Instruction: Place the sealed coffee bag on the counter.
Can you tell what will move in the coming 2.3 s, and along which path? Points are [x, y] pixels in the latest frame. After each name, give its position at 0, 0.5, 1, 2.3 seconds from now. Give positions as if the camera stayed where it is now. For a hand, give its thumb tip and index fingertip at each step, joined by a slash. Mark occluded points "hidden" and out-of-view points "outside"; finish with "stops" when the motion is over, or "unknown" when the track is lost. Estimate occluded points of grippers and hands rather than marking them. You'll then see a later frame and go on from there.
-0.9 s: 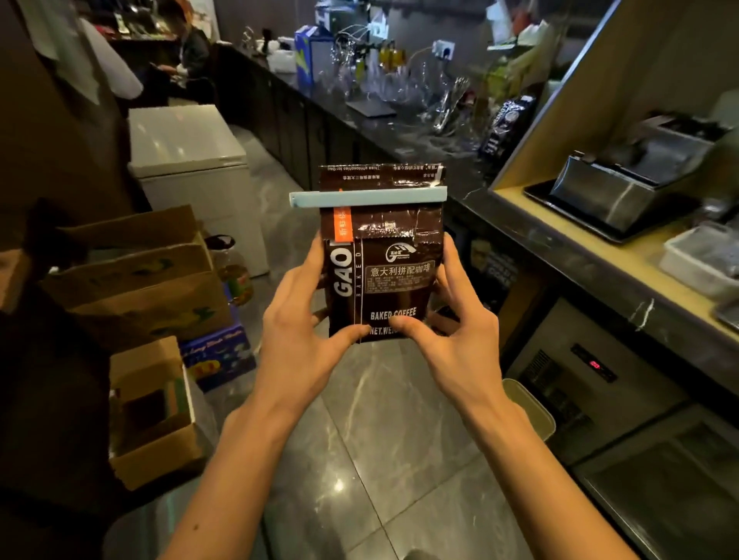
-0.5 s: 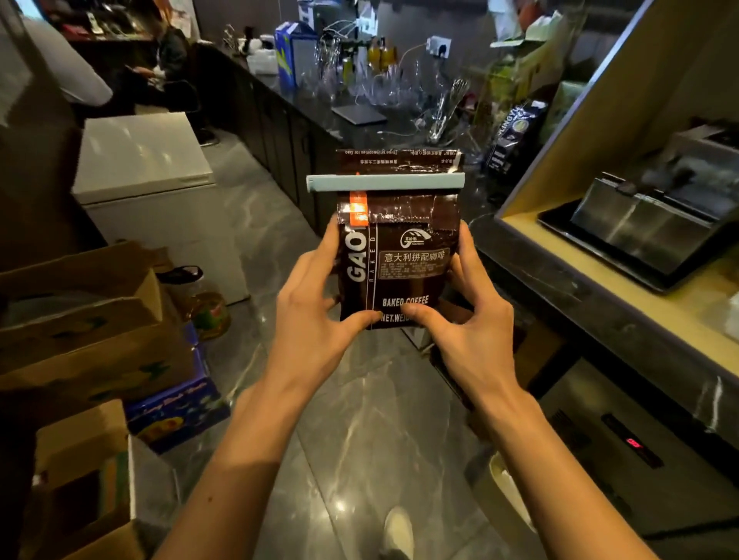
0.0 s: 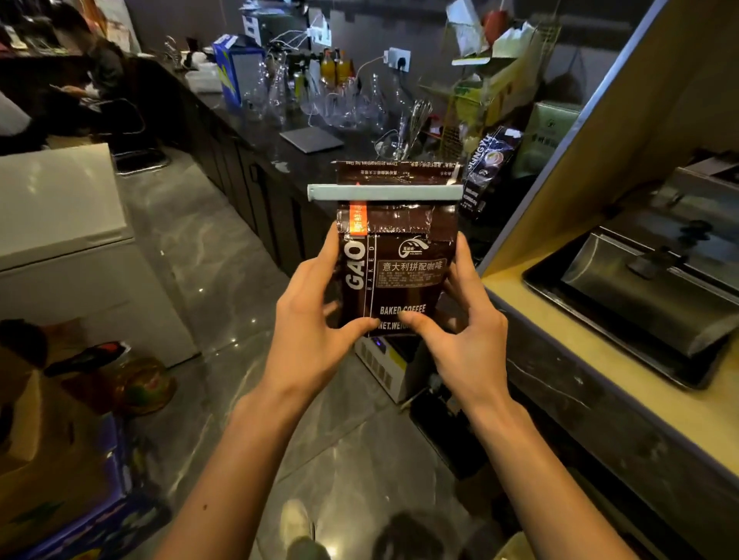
brown coffee bag with light blue sealing clip: [396, 251] [374, 158] [416, 168] [462, 197]
left hand: [378, 317]/[335, 217] [358, 200]/[344, 137] [401, 191]/[398, 149] [446, 206]/[452, 185]
right hand: [400, 311]/[454, 230] [376, 201]/[407, 149] [412, 199]/[441, 164] [452, 214]/[477, 204]

